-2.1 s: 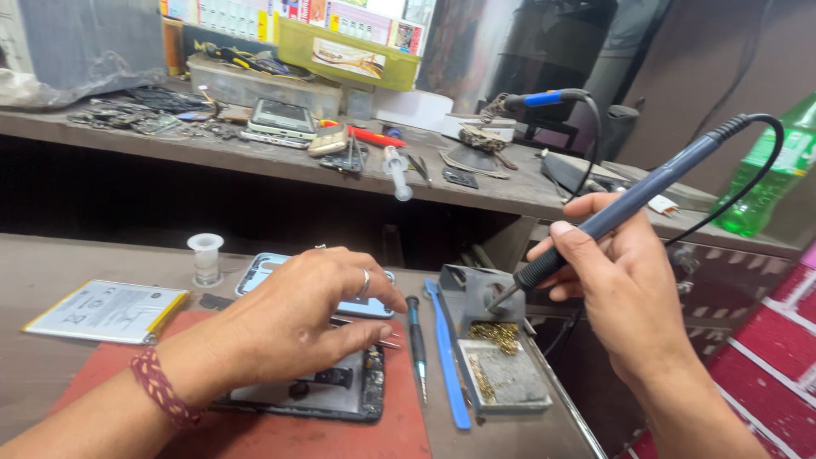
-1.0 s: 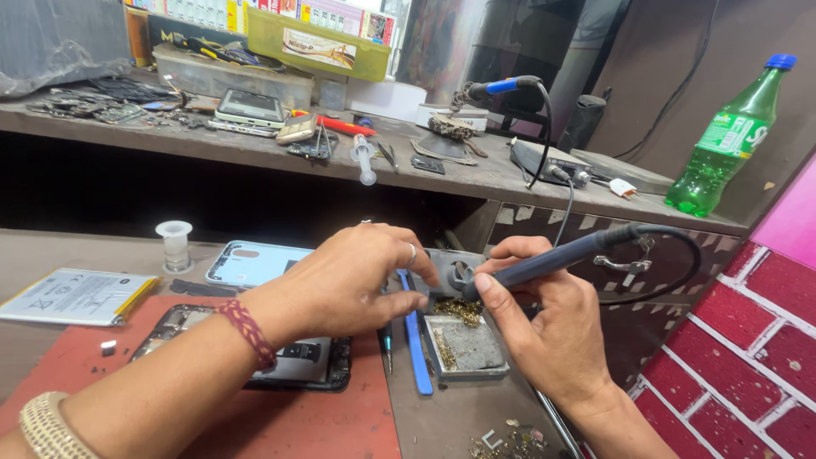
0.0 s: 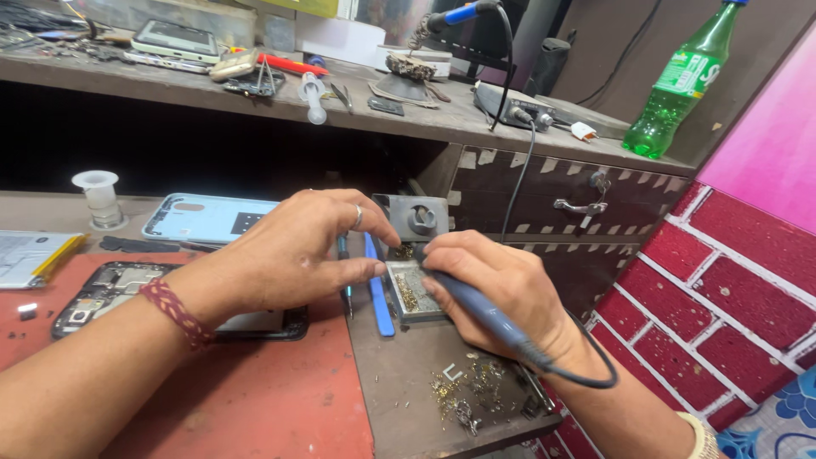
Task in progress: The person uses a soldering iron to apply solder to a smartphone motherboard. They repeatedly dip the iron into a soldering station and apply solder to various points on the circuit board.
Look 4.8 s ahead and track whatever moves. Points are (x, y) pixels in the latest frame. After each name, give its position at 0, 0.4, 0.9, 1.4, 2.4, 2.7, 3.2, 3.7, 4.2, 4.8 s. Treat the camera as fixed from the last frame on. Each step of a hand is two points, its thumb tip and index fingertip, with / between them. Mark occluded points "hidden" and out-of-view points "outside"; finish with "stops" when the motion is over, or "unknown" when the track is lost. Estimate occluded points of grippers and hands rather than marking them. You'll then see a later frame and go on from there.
grey-blue soldering iron with black grip: (474, 303) (452, 300) (453, 296) (468, 290) (469, 300) (463, 276) (446, 293) (470, 273) (483, 186) (393, 162)
left hand: (379, 275)/(391, 248) (378, 280)/(395, 248) (377, 286)/(395, 256) (381, 285)/(393, 254) (384, 289)/(396, 257) (384, 292)/(397, 258) (386, 292)/(390, 264) (381, 285)/(394, 250) (339, 248)/(354, 215) (286, 270)/(299, 248)
right hand: (426, 279)/(428, 261) (419, 283)/(413, 262) (414, 275)/(417, 253) (428, 274)/(429, 253) (416, 277)/(427, 271) (413, 264)/(427, 256) (384, 271)/(425, 258) (408, 252)/(435, 253) (403, 208)/(425, 182) (355, 198)/(358, 178)

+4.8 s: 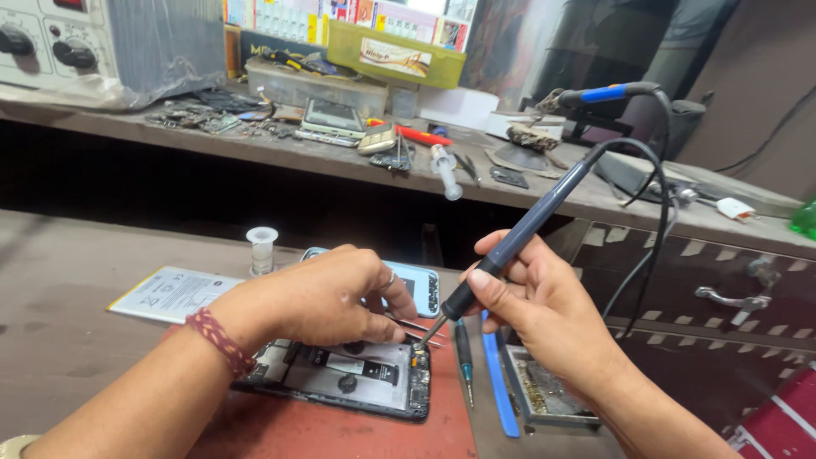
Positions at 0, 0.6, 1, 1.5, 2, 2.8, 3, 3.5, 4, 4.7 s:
grey-blue soldering iron with black grip: (516, 240) (527, 227) (523, 225) (524, 225) (524, 228) (518, 228) (514, 223) (517, 228) (525, 246) (532, 245)
left hand: (403, 342)/(414, 318) (410, 379)/(419, 331) (408, 392)/(424, 329) (409, 392)/(426, 328) (407, 393)/(422, 329) (404, 397)/(419, 329) (404, 392)/(425, 327) (404, 387)/(420, 327) (403, 387)/(422, 325) (404, 421)/(440, 333)
right hand: (475, 274)/(477, 252) (469, 287)/(478, 258) (465, 290)/(480, 261) (463, 289)/(476, 260) (466, 295)/(468, 258) (461, 306)/(462, 238) (459, 306)/(459, 237) (459, 294)/(462, 266) (474, 289)/(478, 269) (480, 286)/(485, 268)

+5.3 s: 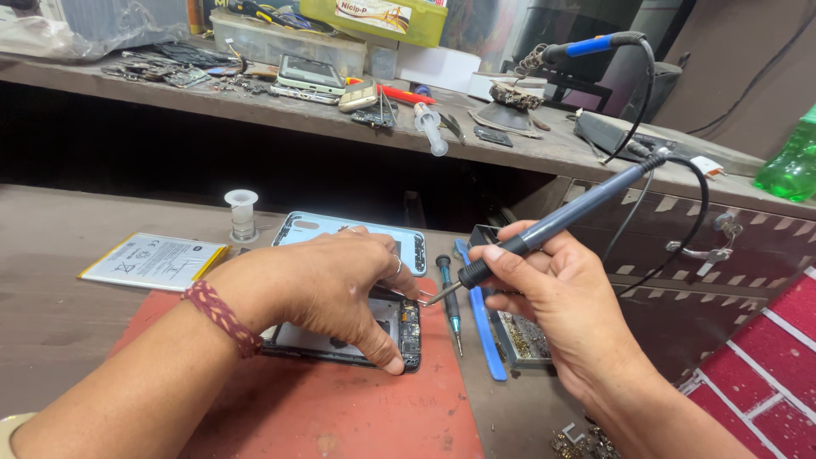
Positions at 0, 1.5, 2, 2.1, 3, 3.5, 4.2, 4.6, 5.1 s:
grey-blue soldering iron with black grip: (551, 226) (547, 251) (549, 254) (548, 252) (550, 254) (550, 255) (551, 257) (545, 258) (544, 259)
left hand: (392, 380)/(420, 294) (388, 383)/(394, 295) (390, 383)/(392, 296) (391, 383)/(395, 298) (376, 386)/(402, 292) (376, 384)/(399, 298) (378, 386)/(401, 299) (380, 384)/(401, 300) (387, 380)/(408, 298)
right hand: (496, 252)/(501, 239) (486, 269)/(491, 260) (487, 272)/(496, 260) (487, 271)/(494, 261) (491, 273)/(496, 265) (491, 273)/(498, 265) (497, 272)/(503, 263) (491, 277)/(498, 267) (491, 277)/(499, 268)

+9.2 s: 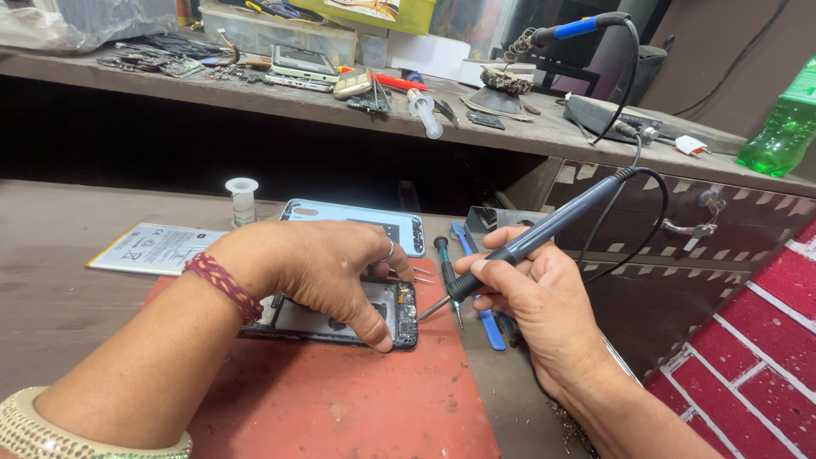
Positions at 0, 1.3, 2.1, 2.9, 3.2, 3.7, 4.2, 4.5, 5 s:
grey-blue soldering iron with black grip: (533, 237) (533, 239) (533, 239) (552, 233) (627, 216) (636, 224) (618, 254) (621, 249) (641, 229)
left hand: (383, 356)/(405, 278) (382, 357)/(402, 279) (381, 357)/(403, 278) (406, 321)/(418, 270) (415, 274)/(423, 249) (417, 280)/(423, 260) (417, 285)/(420, 264) (421, 292)/(417, 268) (419, 300)/(420, 276)
right hand: (483, 261)/(486, 244) (486, 258)/(492, 246) (487, 257)/(490, 242) (504, 244)/(508, 231) (576, 220)/(578, 215) (555, 241)/(571, 230) (533, 263)/(542, 252) (535, 258)/(545, 249) (558, 237)/(588, 213)

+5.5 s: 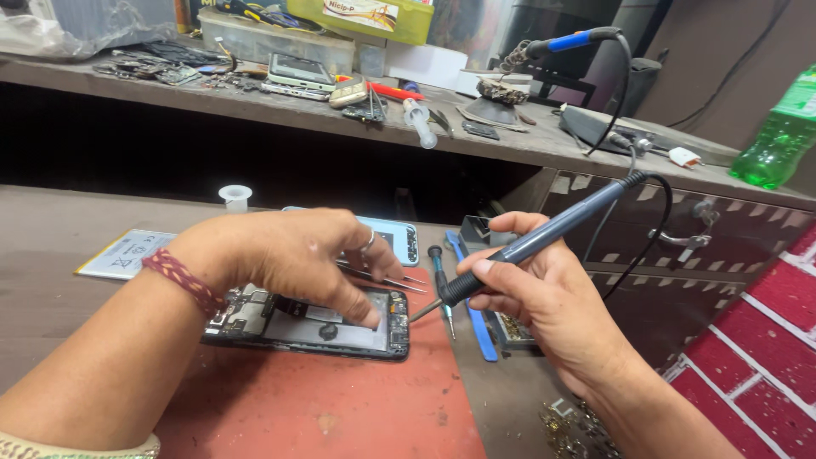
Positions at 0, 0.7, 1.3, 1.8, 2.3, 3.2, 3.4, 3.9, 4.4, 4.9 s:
left hand: (375, 329)/(395, 277) (366, 362)/(394, 291) (372, 359)/(395, 291) (367, 358)/(398, 288) (368, 358)/(395, 286) (370, 362)/(396, 283) (371, 365)/(398, 285) (371, 365)/(395, 286) (372, 365)/(396, 287) (370, 367)/(392, 294)
right hand: (487, 260)/(494, 227) (479, 271)/(489, 228) (477, 274)/(486, 232) (478, 273)/(488, 232) (479, 272)/(488, 234) (479, 273)/(488, 236) (478, 274)/(487, 235) (480, 277)/(489, 237) stops

